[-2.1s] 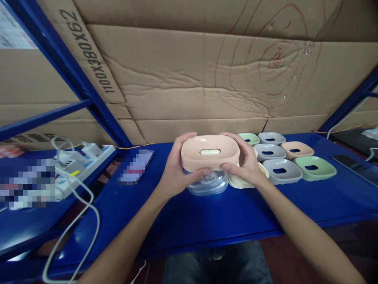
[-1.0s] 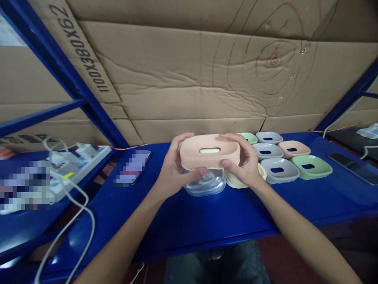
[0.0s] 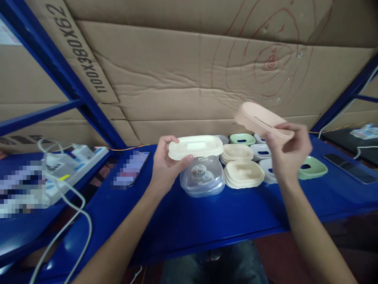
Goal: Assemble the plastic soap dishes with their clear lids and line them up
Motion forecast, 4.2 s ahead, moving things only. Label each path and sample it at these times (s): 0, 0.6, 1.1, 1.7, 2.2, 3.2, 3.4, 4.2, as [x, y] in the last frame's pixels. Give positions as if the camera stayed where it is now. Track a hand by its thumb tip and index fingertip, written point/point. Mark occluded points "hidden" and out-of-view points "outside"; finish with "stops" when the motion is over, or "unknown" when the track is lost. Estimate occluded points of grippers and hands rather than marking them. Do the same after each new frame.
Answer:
pink soap dish shell: [263, 123] [273, 156] [272, 159] [271, 166] stops
cream soap dish tray: [196, 147] [200, 150] [197, 150] [215, 165] [251, 165] [243, 170] [244, 171] [238, 178]
left hand: [195, 156]/[178, 144] [200, 159]/[184, 154] [201, 159]/[190, 148] [214, 186]/[201, 135] [198, 154]/[192, 142] [196, 154]/[193, 148] [197, 154]/[196, 151] [207, 194]/[213, 160]
right hand: [266, 136]/[277, 133] [266, 162]/[283, 163] [265, 158]/[273, 150] [222, 187]/[213, 139] [252, 178]/[244, 154] [248, 183]/[236, 165] [246, 183]/[236, 162] [215, 193]/[210, 161]

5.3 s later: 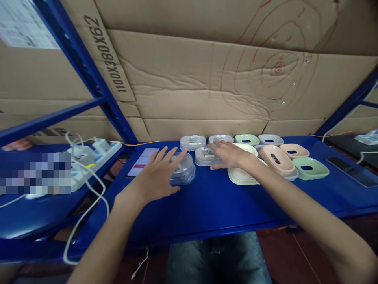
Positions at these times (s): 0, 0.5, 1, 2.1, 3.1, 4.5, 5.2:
stack of clear lids: [180, 170] [164, 167] [176, 169] stops
grey soap dish shell: [207, 157] [206, 158] [229, 137] [168, 121] [173, 126] [243, 127] [288, 118]
clear lid with sticker: [207, 152] [206, 153] [229, 131] [179, 155] [178, 159] [175, 159] [175, 159]
cream soap dish tray: hidden hidden [231, 139] hidden [171, 126] [246, 151] [260, 144]
left hand: [177, 185]/[185, 152] [192, 175]/[198, 156] [219, 167]/[207, 130] [169, 124]/[150, 112] [184, 130]/[159, 111] [232, 161]/[215, 141] [246, 148]/[238, 139]
right hand: [211, 168]/[208, 148] [209, 167]/[208, 147] [226, 151]/[227, 126] [179, 173]/[177, 143] [174, 184]/[175, 143] [249, 132]/[241, 131] [295, 123]/[282, 127]

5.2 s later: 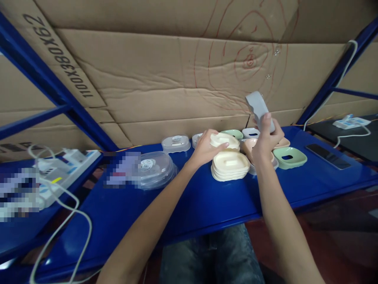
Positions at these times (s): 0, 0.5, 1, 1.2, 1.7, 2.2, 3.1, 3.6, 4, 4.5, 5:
grey soap dish shell: [260, 111] [254, 113] [247, 115] [240, 117] [210, 142] [194, 150] [199, 168] [199, 163] [200, 161] stops
left hand: [227, 144]/[219, 136] [226, 147]/[222, 142] [224, 142]/[225, 143] [214, 135]/[217, 134] [194, 133]/[200, 134] [188, 155]/[178, 145] [191, 170]/[186, 171] [199, 186]/[195, 171] [199, 176]/[204, 170] [203, 173]/[204, 168] [205, 174]/[204, 170]
right hand: [268, 115]/[258, 120] [260, 116]/[253, 121] [253, 118]/[247, 120] [245, 119]/[242, 122] [212, 152]/[211, 141] [224, 129]/[221, 131] [221, 132]/[221, 137] [222, 132]/[221, 138] [222, 132]/[222, 138] [214, 134]/[215, 137] unknown

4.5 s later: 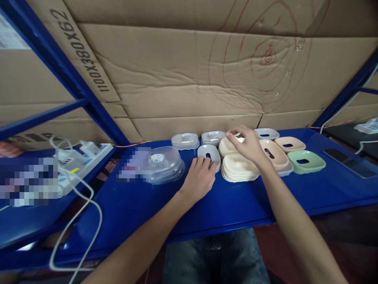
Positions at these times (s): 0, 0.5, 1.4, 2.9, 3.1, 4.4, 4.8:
grey soap dish shell: [209, 157] [209, 157] [209, 156] [208, 153] [205, 165] hidden [205, 147]
grey soap dish shell: [213, 140] [211, 136] [207, 130] [204, 160] hidden hidden [203, 163]
clear lid with sticker: [213, 136] [211, 131] [208, 125] [221, 128] [174, 134] [149, 159] [162, 154]
left hand: [212, 171]/[213, 167] [214, 173]/[213, 169] [215, 173]/[214, 167] [196, 142]/[211, 142] [195, 143]/[204, 136] unknown

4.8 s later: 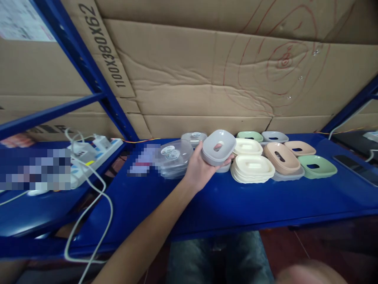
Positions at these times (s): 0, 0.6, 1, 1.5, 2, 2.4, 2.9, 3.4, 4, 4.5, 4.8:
grey soap dish shell: [219, 147] [216, 148] [214, 145] [213, 147] [210, 147] [219, 149] [219, 150] [220, 153] [219, 154] [220, 158] [220, 158]
left hand: [204, 138]/[221, 144] [219, 152]/[212, 140] [212, 153]/[207, 131] [210, 154]/[206, 132] [208, 155]/[209, 133] [213, 151]/[209, 132] [212, 149]/[208, 138] [212, 152]/[211, 142] [212, 153]/[210, 142] [214, 155]/[208, 145] unknown

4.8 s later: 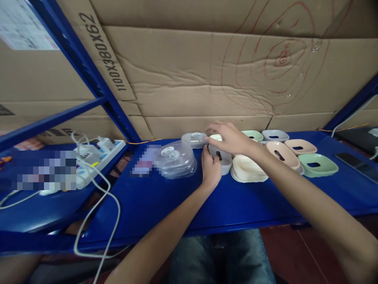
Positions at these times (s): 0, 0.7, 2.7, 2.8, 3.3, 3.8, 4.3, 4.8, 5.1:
grey soap dish shell: [219, 158] [220, 160] [216, 169] stops
grey soap dish shell: [194, 141] [191, 142] hidden hidden hidden hidden [217, 139] [218, 128] [235, 112]
clear lid with sticker: [194, 137] [191, 138] [166, 154] [166, 154] [169, 154] [172, 149] stops
right hand: [206, 139]/[205, 135] [193, 150]/[196, 133] [166, 167]/[161, 143] [166, 166]/[163, 143] [168, 166]/[163, 143] [168, 159]/[164, 126] [215, 144]/[214, 142] [217, 128]/[215, 137] [238, 108]/[241, 126]

